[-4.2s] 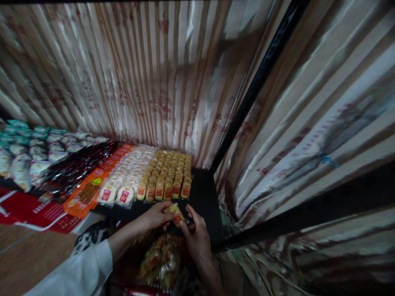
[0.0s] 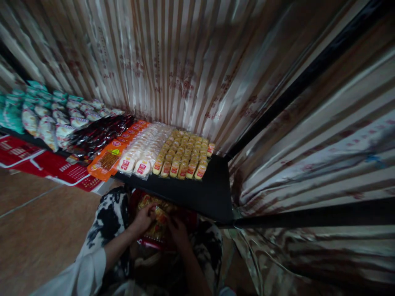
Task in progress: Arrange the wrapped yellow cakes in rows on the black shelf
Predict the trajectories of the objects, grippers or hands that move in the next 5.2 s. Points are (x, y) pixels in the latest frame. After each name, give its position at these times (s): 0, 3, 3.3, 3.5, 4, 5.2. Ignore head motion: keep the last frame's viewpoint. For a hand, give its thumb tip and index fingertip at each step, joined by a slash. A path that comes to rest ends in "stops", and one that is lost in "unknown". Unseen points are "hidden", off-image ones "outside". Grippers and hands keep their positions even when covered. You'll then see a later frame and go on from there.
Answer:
wrapped yellow cake: (159, 215) hidden (212, 151) stops
right hand: (169, 219)/(166, 218) (215, 159)/(215, 155) unknown

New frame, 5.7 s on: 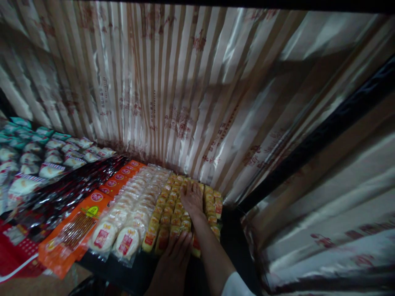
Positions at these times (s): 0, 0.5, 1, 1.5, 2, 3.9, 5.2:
left hand: (182, 261)/(194, 243) (180, 263)/(193, 242) (178, 263)/(192, 243) (176, 264)/(192, 244) (214, 280)/(217, 263) (212, 272)/(219, 251) (209, 272)/(218, 251)
right hand: (182, 188)/(190, 182) (202, 191)/(203, 184) (219, 227)/(219, 219) (214, 224)/(212, 213) (225, 227)/(213, 212) (220, 201)/(218, 193) (214, 200)/(214, 193)

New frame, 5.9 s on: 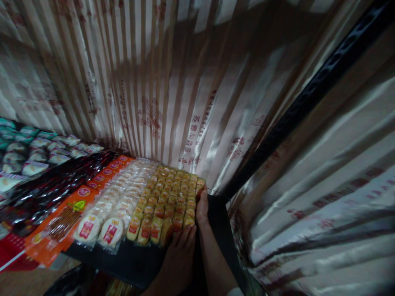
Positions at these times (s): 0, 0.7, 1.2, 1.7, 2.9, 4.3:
left hand: (189, 254)/(198, 235) (187, 253)/(198, 236) (192, 258)/(195, 243) (145, 242)/(137, 223) (145, 228)/(146, 221) (153, 232)/(158, 225)

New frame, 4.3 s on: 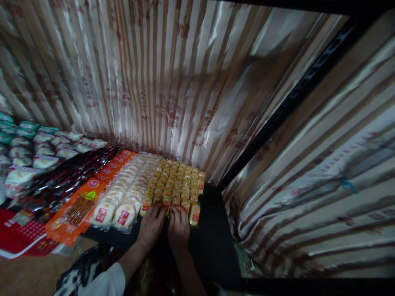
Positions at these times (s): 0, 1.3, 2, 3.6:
wrapped yellow cake: (194, 215) (192, 214) (192, 206) (193, 209)
left hand: (162, 215)/(167, 209) (161, 217)/(167, 209) (160, 218)/(167, 209) (152, 279)/(154, 272)
right hand: (174, 215)/(171, 207) (190, 228)/(188, 215) (191, 219)/(190, 208) (162, 274)/(156, 272)

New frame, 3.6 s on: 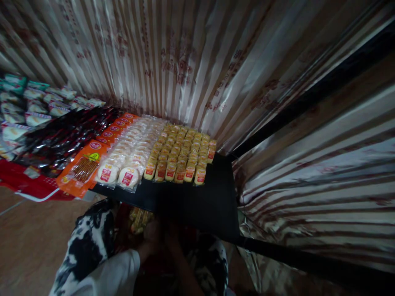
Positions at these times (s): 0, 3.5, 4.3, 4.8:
left hand: (159, 226)/(161, 221) (190, 263)/(193, 238) unknown
right hand: (167, 223)/(162, 221) (192, 239)/(185, 225) unknown

